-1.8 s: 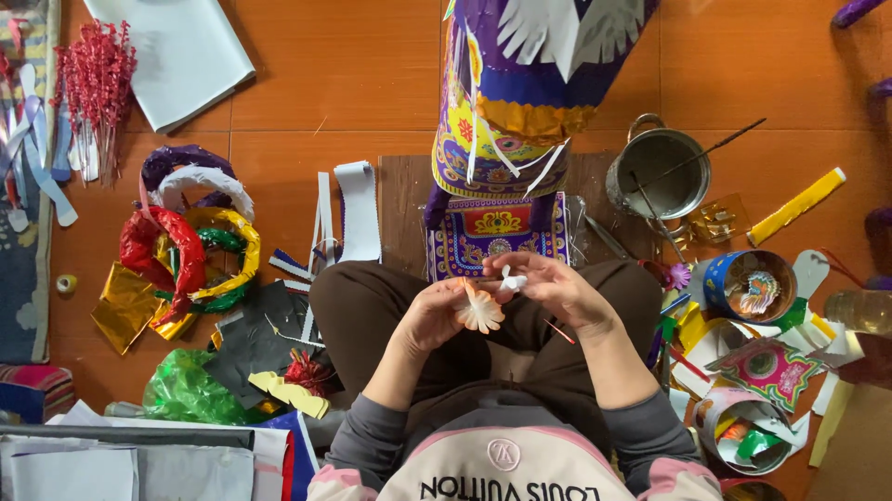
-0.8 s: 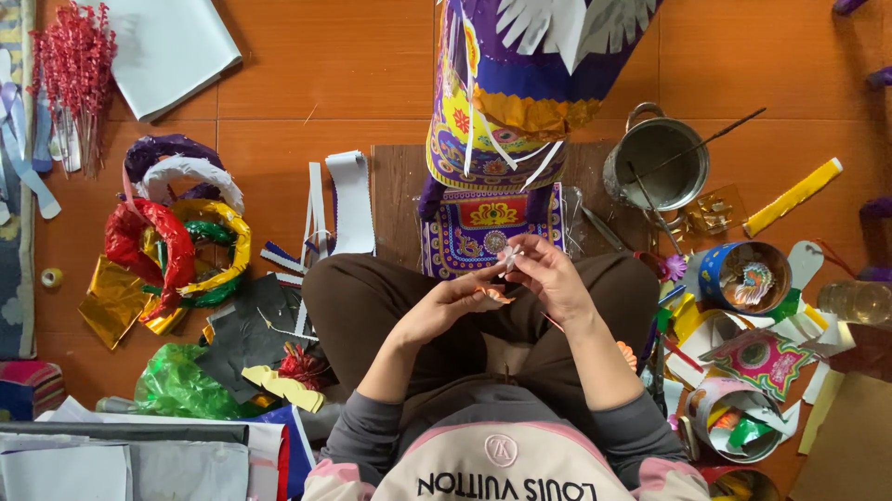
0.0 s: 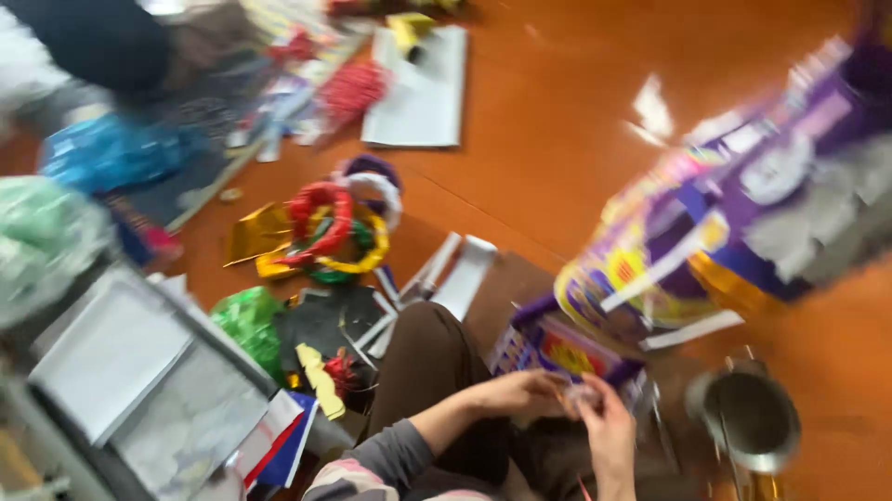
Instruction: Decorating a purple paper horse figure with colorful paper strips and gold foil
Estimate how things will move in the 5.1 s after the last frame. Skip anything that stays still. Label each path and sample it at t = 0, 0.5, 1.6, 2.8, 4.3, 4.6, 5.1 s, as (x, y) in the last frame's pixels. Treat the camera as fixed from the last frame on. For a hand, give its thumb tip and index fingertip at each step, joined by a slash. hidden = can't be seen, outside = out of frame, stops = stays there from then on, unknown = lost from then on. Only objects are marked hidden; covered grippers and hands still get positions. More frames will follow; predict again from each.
white paper flower with orange edges: (560, 392) hidden (587, 375) (577, 378) (559, 390) (568, 385) (597, 374)
thin dark glue stick: (746, 441) (746, 441) (746, 441) hidden (769, 435) (764, 439) (739, 468)
left hand: (561, 408)/(570, 414) (563, 403)/(555, 408) (572, 365)/(581, 371) (567, 386)/(565, 382) (546, 377)/(550, 375) (556, 372)/(559, 373) (582, 362)/(590, 358)
right hand: (577, 400)/(585, 376) (582, 396)/(582, 389) (594, 378)/(602, 377) (587, 387)/(591, 375) (739, 453)/(742, 444) (715, 464)/(723, 442) (696, 487)/(687, 461)

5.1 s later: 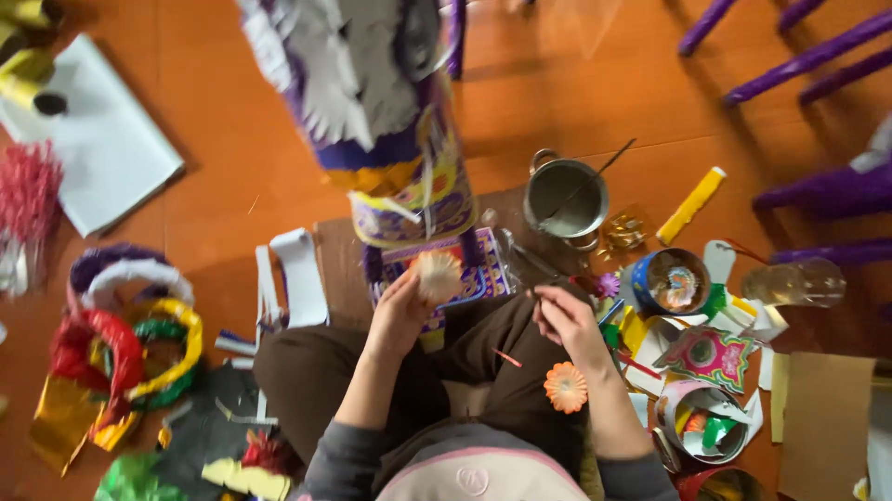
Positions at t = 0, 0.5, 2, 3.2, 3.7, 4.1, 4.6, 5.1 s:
white paper flower with orange edges: (436, 276) (437, 271) (473, 310) (341, 89) outside outside outside outside
thin dark glue stick: (527, 288) (469, 294) hidden hidden hidden hidden hidden hidden
left hand: (417, 278)/(423, 268) (416, 273)/(427, 269) (452, 293)/(465, 301) (313, 119)/(219, 27) outside outside outside outside
right hand: (544, 302)/(529, 288) (512, 335)/(495, 318) (500, 308)/(477, 290) (326, 88)/(371, 77) outside outside outside outside

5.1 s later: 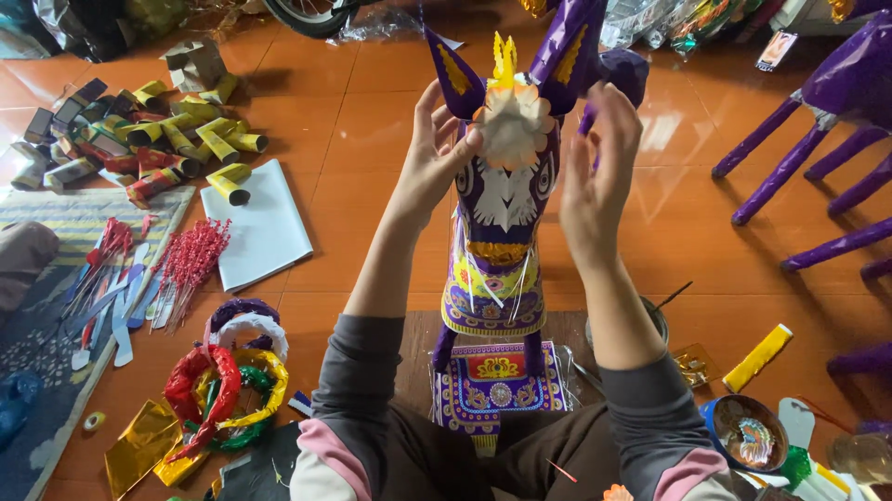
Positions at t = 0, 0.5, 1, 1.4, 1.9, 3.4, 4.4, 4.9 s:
white paper flower with orange edges: (511, 125) (506, 127) (506, 127) (506, 127) (506, 127) (506, 127) (506, 127) (529, 115)
decorated purple paper horse: (495, 255) (495, 255) (495, 255) (495, 255) (495, 255) (495, 255) (492, 270) (509, 232)
left hand: (478, 135)/(447, 81) (447, 145)/(432, 99) (434, 344)/(425, 318) (437, 311)/(431, 289) (475, 275)/(437, 234) (444, 314)/(436, 287) (453, 350)/(444, 328) (445, 336)/(439, 321)
right hand: (572, 135)/(590, 94) (580, 168)/(561, 158) (548, 341)/(539, 320) (540, 350)/(539, 327) (538, 243)/(541, 227) (523, 306)/(543, 279) (517, 343)/(518, 324) (525, 314)/(522, 314)

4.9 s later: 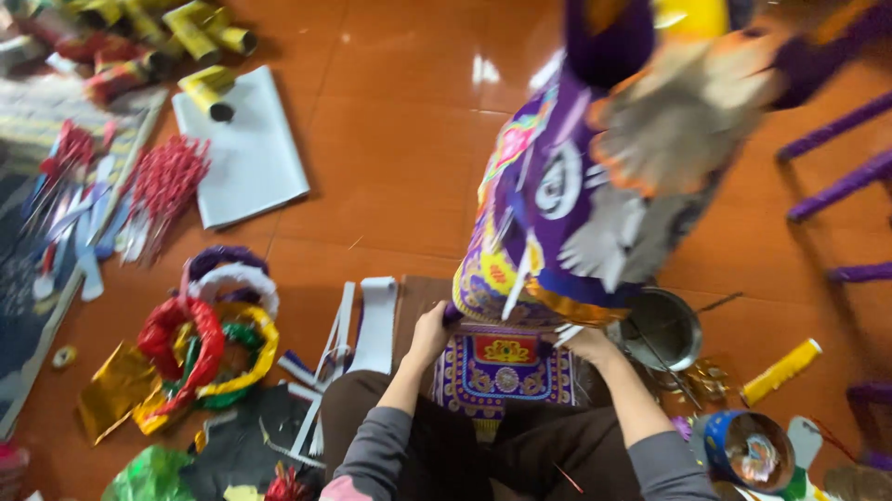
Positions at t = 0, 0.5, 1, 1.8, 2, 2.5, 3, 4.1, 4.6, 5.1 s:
decorated purple paper horse: (557, 223) (426, 84) (403, 26) (370, 43) stops
plain purple paper horse with gold foil muzzle: (681, 31) (681, 31) (681, 31) (681, 31) (681, 31) (678, 20) (578, 52) (565, 202) (535, 201) (535, 201)
left hand: (460, 326)/(455, 307) (434, 308)/(430, 316) (439, 311)/(434, 323) (442, 311)/(435, 323) (442, 307)/(435, 320) (454, 307)/(443, 319) (454, 309)/(441, 312) (384, 354)/(386, 344) (384, 305)/(372, 273) (368, 301)/(373, 300)
right hand: (555, 313)/(550, 308) (433, 203)/(443, 196) (377, 110)/(388, 108) (394, 140)/(399, 114) (477, 141)/(474, 139) (591, 101)/(628, 93) (524, 168)/(540, 156) (543, 306)/(554, 283) (547, 391)/(546, 380) (470, 377)/(465, 363)

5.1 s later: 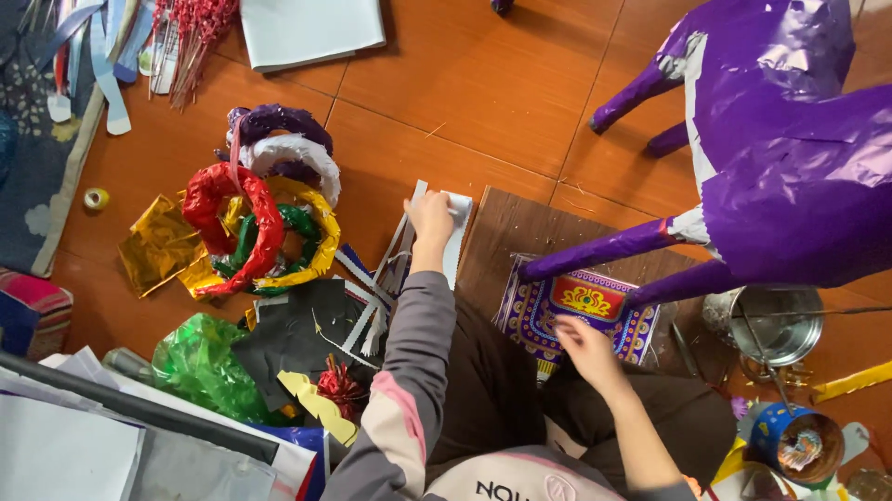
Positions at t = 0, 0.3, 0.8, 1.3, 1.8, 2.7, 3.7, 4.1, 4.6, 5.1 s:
white paper strip with zigzag edge: (452, 230) (448, 233) (450, 228) (454, 229) (556, 294) (693, 450) (685, 434) (679, 437) (616, 405) (582, 402)
left hand: (442, 206)/(449, 207) (437, 218)/(446, 191) (434, 227)/(444, 222) (433, 226)/(443, 221) (449, 228)/(455, 214) (677, 409)/(664, 411) (673, 414)/(662, 414) (659, 396)/(648, 398) (607, 359)/(609, 331) (571, 339)/(588, 339)
right hand: (558, 332)/(554, 314) (486, 248)/(481, 235) (468, 209)/(467, 195) (467, 210)/(473, 191) (584, 307)/(614, 279) (724, 444)/(722, 443) (713, 423)/(706, 420) (727, 442)/(694, 400) (620, 430)/(621, 409) (702, 407)/(694, 393)

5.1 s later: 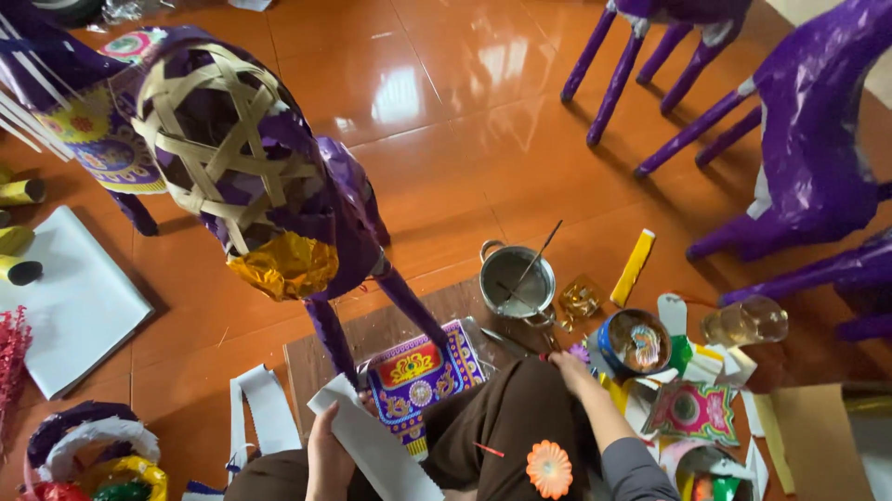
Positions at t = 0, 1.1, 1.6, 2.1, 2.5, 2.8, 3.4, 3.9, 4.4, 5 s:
white paper strip with zigzag edge: (374, 443) (394, 448) (389, 454) (385, 453) (375, 422) (392, 413) (422, 415) (388, 423) (382, 405) (412, 419)
red-handled scissors: hidden (598, 391) (607, 370) (529, 401) (472, 461) (467, 461) (456, 391) (396, 490) (467, 446) (480, 429)
left hand: (335, 403)/(360, 393) (364, 394)/(390, 390) (370, 397)/(387, 391) (396, 397)/(388, 386) (375, 400)/(374, 385) (392, 414)/(388, 399) (424, 423)/(421, 402) (382, 403)/(410, 400) (388, 398)/(397, 399) (406, 433)/(422, 426)
right hand: (558, 370)/(546, 365) (590, 392)/(599, 374) (592, 363)/(624, 355) (516, 421)/(513, 395) (484, 491)/(463, 476) (480, 483)/(460, 481) (435, 434)/(441, 390) (427, 483)/(396, 474) (469, 482)/(450, 459) (507, 419)/(462, 445)

